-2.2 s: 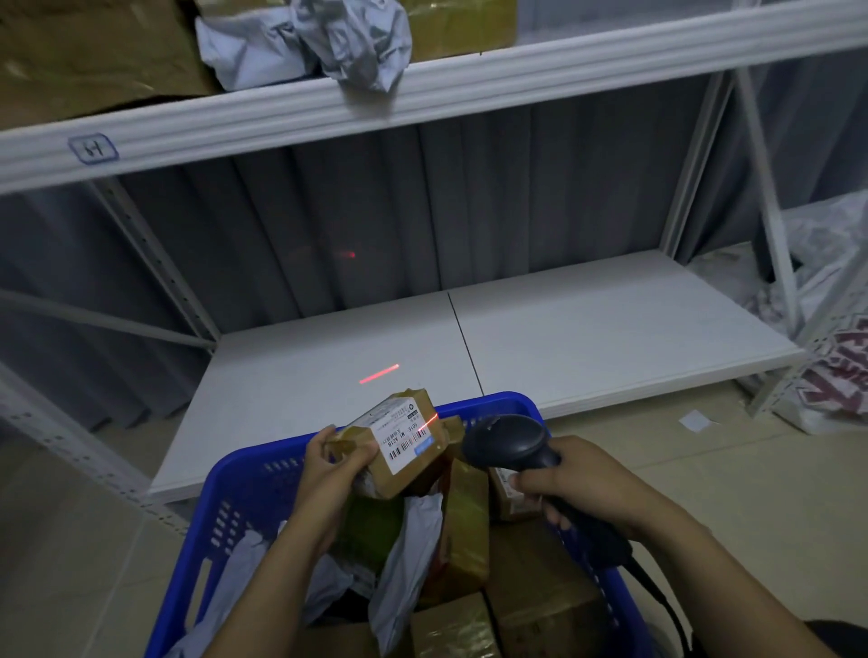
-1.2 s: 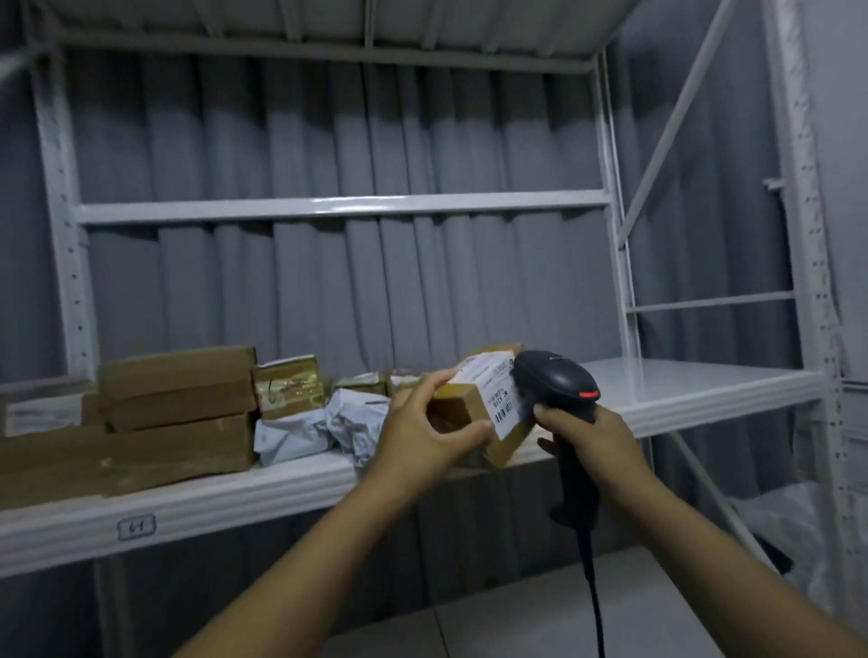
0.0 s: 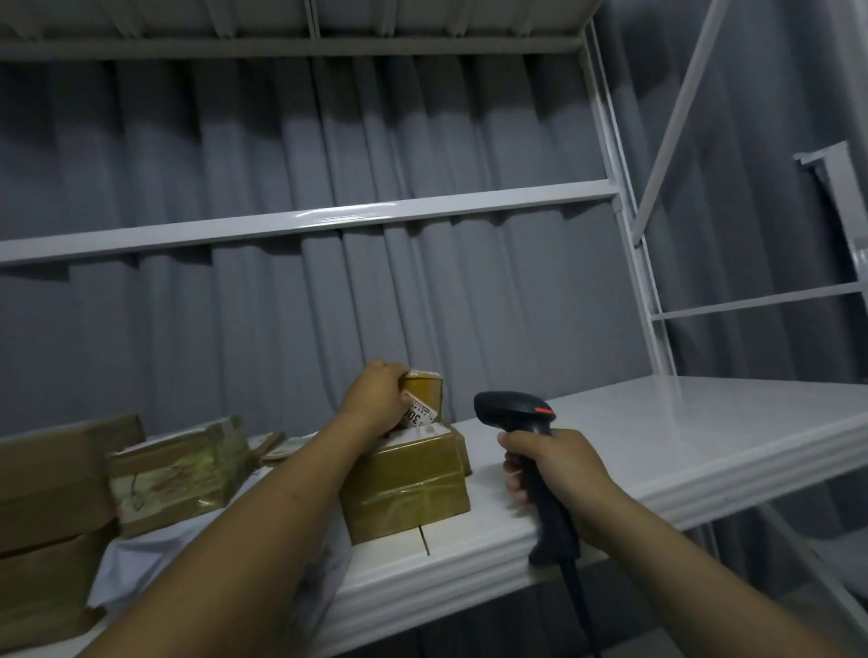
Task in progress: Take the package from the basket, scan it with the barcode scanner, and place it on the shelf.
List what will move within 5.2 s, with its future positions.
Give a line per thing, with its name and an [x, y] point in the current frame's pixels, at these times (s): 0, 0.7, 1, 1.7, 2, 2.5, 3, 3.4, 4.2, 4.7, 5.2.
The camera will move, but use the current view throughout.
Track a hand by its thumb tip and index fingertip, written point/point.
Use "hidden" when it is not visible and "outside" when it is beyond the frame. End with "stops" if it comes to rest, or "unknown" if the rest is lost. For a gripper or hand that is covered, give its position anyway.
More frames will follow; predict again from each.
black barcode scanner: [529, 441] [553, 422] [550, 426] outside outside outside outside outside outside outside outside
left hand: [408, 392]/[408, 375] [444, 418]/[422, 397] [442, 410]/[418, 394] outside outside outside outside outside unknown
right hand: [501, 441]/[502, 456] [522, 422]/[528, 430] [518, 430]/[523, 439] outside outside outside outside outside outside outside unknown

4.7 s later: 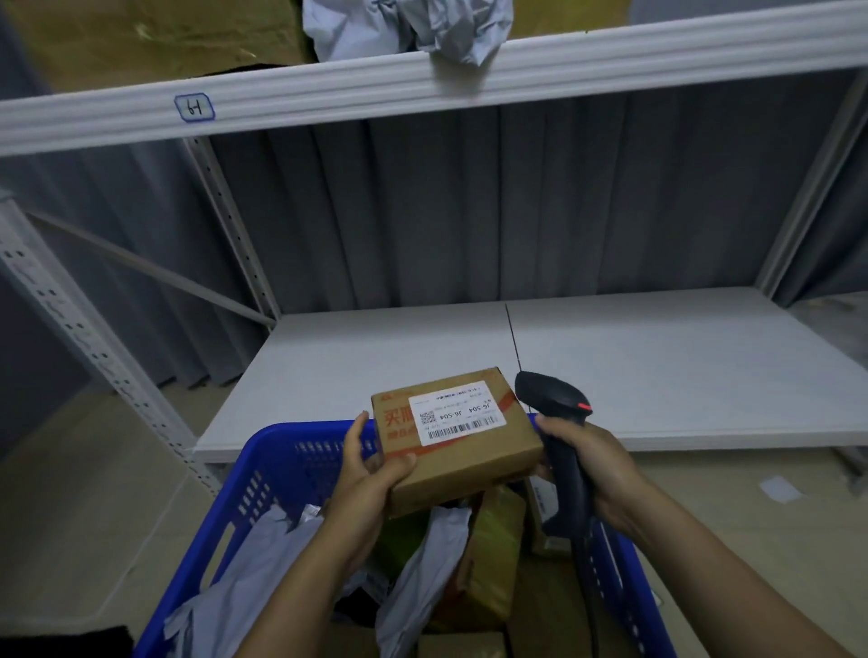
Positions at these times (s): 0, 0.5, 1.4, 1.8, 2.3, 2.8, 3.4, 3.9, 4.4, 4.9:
black barcode scanner: [559, 426] [520, 463] [543, 413] [738, 352] outside outside outside outside [714, 367] [619, 459]
small cardboard box with red print and white label: [454, 437] [364, 445] [413, 408] [562, 296] outside outside outside outside outside hidden
yellow-taped box with large red characters: [486, 559] [486, 559] [486, 559] [486, 559] [486, 559] [486, 559] [486, 559] [486, 559] [486, 559] [505, 524]
left hand: [414, 457]/[376, 411] [350, 476]/[290, 429] [378, 429]/[319, 383] [535, 277]/[451, 213] [767, 12]/outside outside outside outside [593, 372]/[586, 336] [529, 579]/[496, 493]
right hand: [534, 420]/[528, 425] [503, 482]/[518, 496] [516, 432]/[523, 427] [677, 350]/[693, 333] outside outside outside outside [673, 369]/[674, 382] [591, 469]/[606, 485]

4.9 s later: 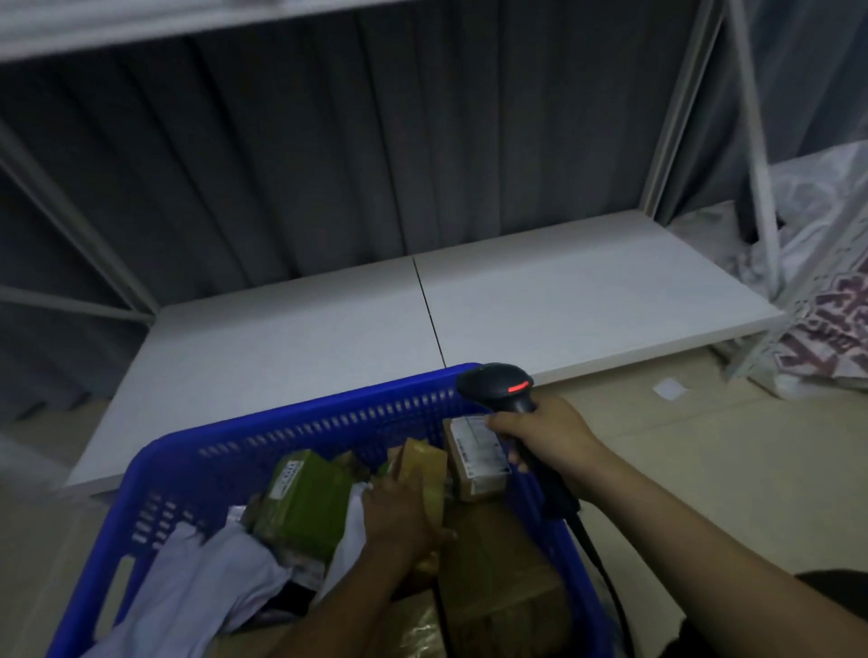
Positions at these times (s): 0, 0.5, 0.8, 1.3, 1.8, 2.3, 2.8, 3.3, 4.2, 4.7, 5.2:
black barcode scanner: [511, 407] [498, 408] [478, 406] [449, 425] [542, 447] [528, 442] [447, 424] [432, 423] [587, 317] outside outside
yellow-taped box with large red characters: [420, 488] [376, 440] [360, 439] [357, 492] [460, 479] [437, 457] [311, 460] [317, 459] [405, 250] outside outside
left hand: [453, 533]/[413, 458] [392, 453]/[327, 403] [357, 447]/[317, 413] [382, 470]/[370, 436] [474, 506]/[426, 467] [422, 508]/[396, 458] [323, 513]/[261, 469] [327, 509]/[266, 466] [315, 280]/[312, 235] outside outside
right hand: [487, 422]/[502, 435] [468, 421]/[476, 428] [449, 402]/[440, 413] [417, 421]/[410, 432] [509, 462]/[523, 466] [504, 444]/[504, 452] [426, 440]/[426, 447] [412, 442]/[416, 449] [527, 342]/[543, 312] outside outside

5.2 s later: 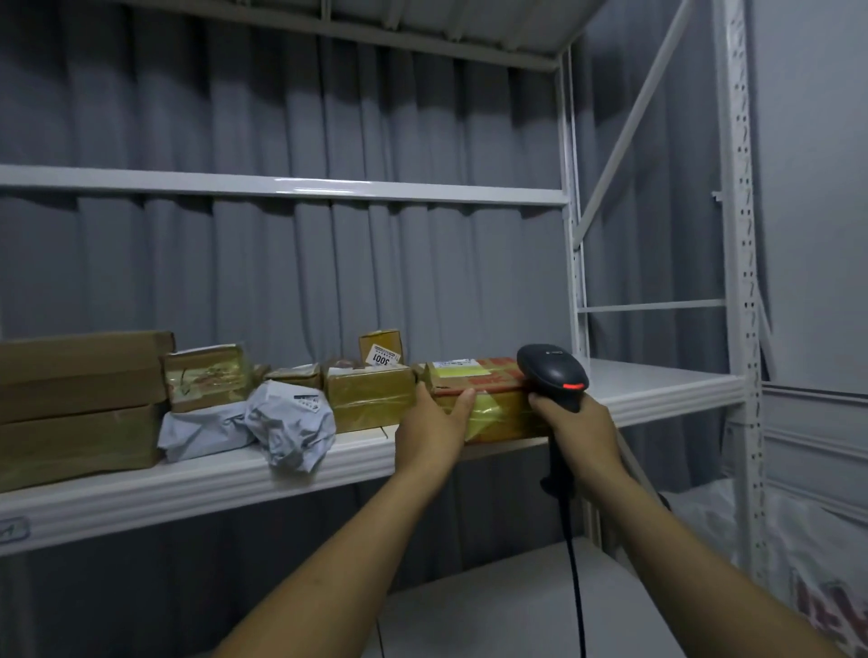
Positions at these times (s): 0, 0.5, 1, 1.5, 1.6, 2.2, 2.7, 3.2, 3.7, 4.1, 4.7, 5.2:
black barcode scanner: [559, 393] [584, 390] [571, 420] [556, 643] outside outside outside outside outside outside [461, 619] [471, 386]
yellow-taped box with large red characters: [486, 399] [487, 392] [471, 383] [464, 387] stops
narrow brown box with long white label: outside outside outside outside outside outside outside outside outside outside [353, 647] [360, 354]
left hand: [469, 386]/[435, 380] [497, 435]/[494, 392] [502, 416]/[477, 376] [464, 599]/[438, 547] outside/[426, 647] outside outside outside outside outside outside/[305, 566] [346, 353]/[321, 325]
right hand: [533, 393]/[541, 390] [558, 394]/[567, 398] [552, 430]/[557, 439] [528, 651]/outside outside outside outside outside outside outside [429, 626]/[440, 611] [444, 393]/[449, 389]

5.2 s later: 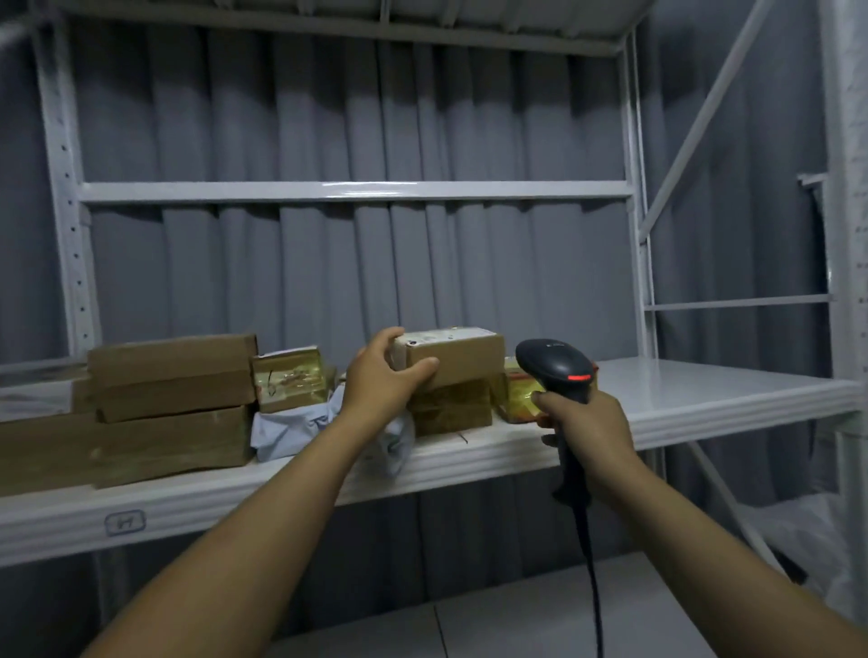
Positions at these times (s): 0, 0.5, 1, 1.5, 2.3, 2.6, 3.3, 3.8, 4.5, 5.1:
black barcode scanner: [564, 391] [563, 385] [553, 422] outside outside outside outside outside outside outside
left hand: [432, 356]/[404, 327] [454, 372]/[448, 333] [458, 395]/[447, 349] outside/[458, 583] outside outside outside outside outside outside
right hand: [535, 398]/[539, 393] [537, 385]/[543, 384] [526, 427]/[531, 435] outside outside outside outside outside outside outside

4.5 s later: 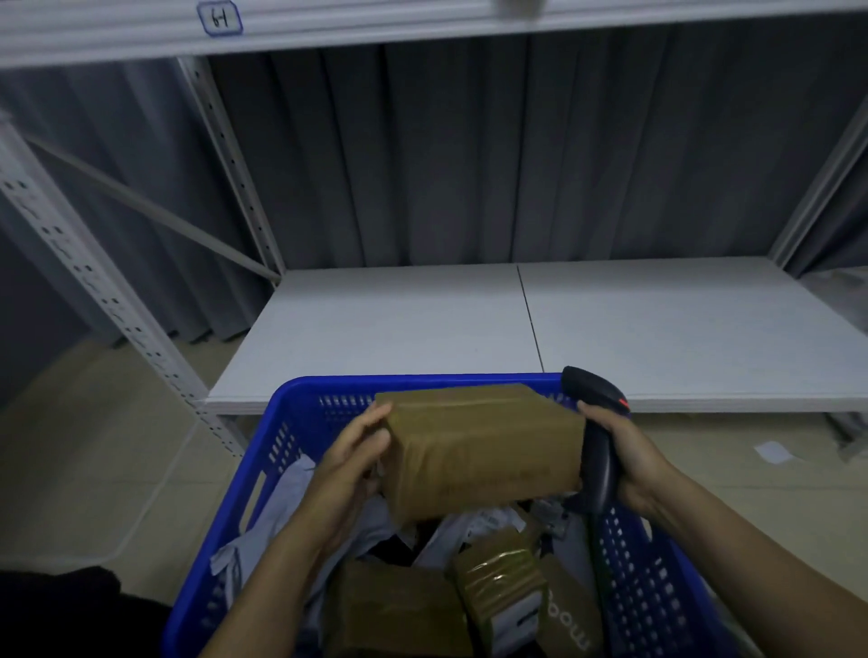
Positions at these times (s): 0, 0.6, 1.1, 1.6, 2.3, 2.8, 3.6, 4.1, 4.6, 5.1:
black barcode scanner: [597, 423] [570, 426] [563, 429] [537, 422] [568, 416] [674, 304] outside outside outside outside
large brown cardboard box: [480, 449] [450, 436] [440, 423] [393, 419] [421, 410] [650, 116] hidden hidden outside outside
left hand: [400, 434]/[395, 406] [416, 489]/[351, 405] [413, 471]/[353, 405] [370, 477]/[317, 405] [398, 463]/[345, 391] [472, 215]/[362, 143] unknown
right hand: [571, 405]/[558, 420] [547, 415]/[537, 425] [539, 420]/[533, 429] [515, 433]/[526, 456] [544, 430]/[554, 448] [624, 317]/[630, 302] unknown

